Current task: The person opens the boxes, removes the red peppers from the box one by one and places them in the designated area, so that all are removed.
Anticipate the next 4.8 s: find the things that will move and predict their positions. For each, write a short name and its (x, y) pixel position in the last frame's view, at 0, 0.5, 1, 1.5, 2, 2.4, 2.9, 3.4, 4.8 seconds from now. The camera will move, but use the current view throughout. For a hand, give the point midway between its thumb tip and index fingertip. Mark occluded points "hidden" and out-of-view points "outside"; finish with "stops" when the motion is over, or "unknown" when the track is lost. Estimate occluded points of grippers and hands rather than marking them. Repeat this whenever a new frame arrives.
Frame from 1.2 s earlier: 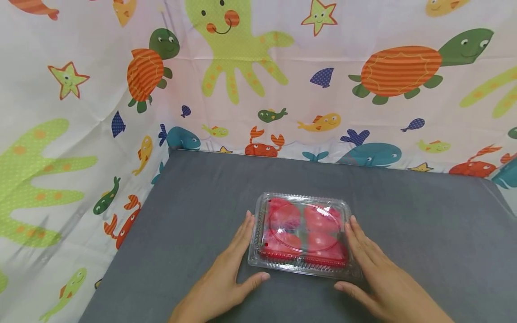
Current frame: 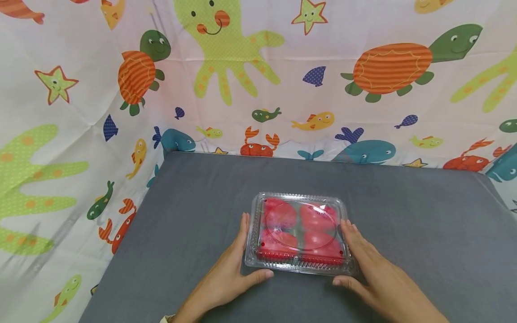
clear plastic clamshell box: (299, 233) (299, 233) (299, 233) (298, 232) (298, 230) (298, 228) (298, 227) (301, 230) (303, 218)
left hand: (260, 240) (260, 240) (260, 239) (261, 238) (259, 234) (253, 229) stops
right hand: (336, 251) (337, 251) (337, 250) (336, 250) (336, 248) (335, 247) (334, 244) (347, 232) (351, 194)

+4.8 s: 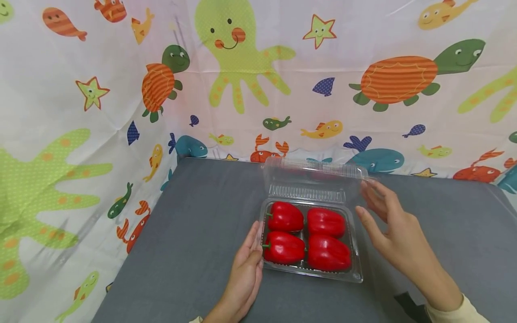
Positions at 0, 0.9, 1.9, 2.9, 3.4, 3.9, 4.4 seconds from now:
right hand: (360, 198) (353, 196) (348, 195) (345, 197) unknown

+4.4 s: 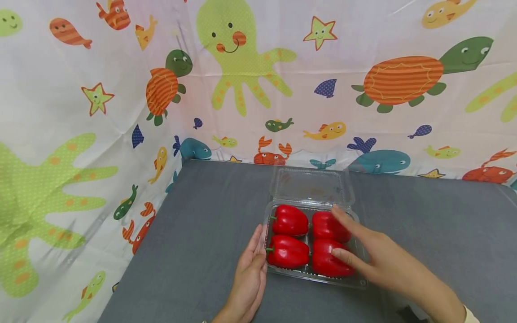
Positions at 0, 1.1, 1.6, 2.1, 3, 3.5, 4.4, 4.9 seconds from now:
right hand: (332, 232) (323, 254) (323, 255) (324, 255) (321, 258) (319, 265) (325, 265) (328, 258)

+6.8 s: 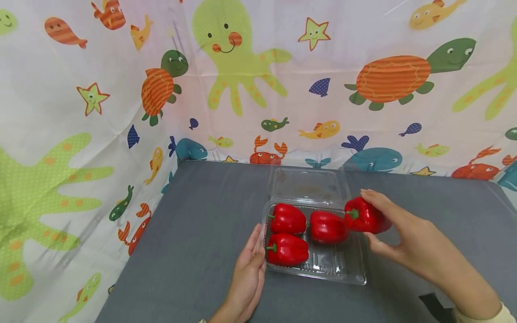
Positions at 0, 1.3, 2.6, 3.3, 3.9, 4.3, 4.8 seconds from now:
red bell pepper: (367, 215) (382, 205) stops
right hand: (363, 219) (377, 206) (372, 204) (369, 204) (367, 201) stops

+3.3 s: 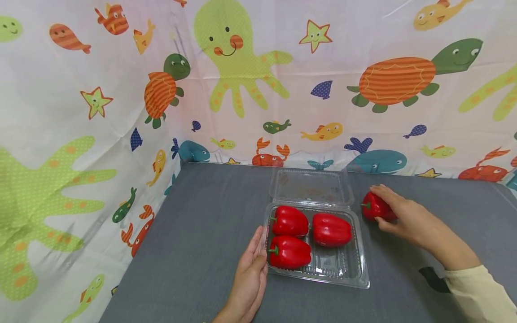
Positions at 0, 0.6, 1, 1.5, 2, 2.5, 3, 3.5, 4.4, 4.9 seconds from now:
right hand: (373, 206) (370, 203) (369, 203) (369, 203) (359, 203) (334, 223) (325, 230) stops

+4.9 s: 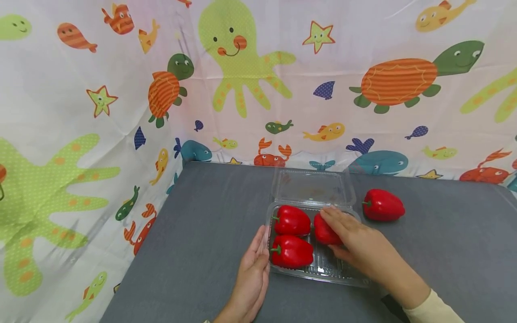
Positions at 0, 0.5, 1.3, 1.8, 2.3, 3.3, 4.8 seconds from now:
red bell pepper: (333, 228) (333, 228) (336, 226) (337, 224) (342, 222) (362, 216) (391, 212)
right hand: (327, 232) (328, 232) (334, 231) (338, 228) (344, 225) (363, 221) (393, 216)

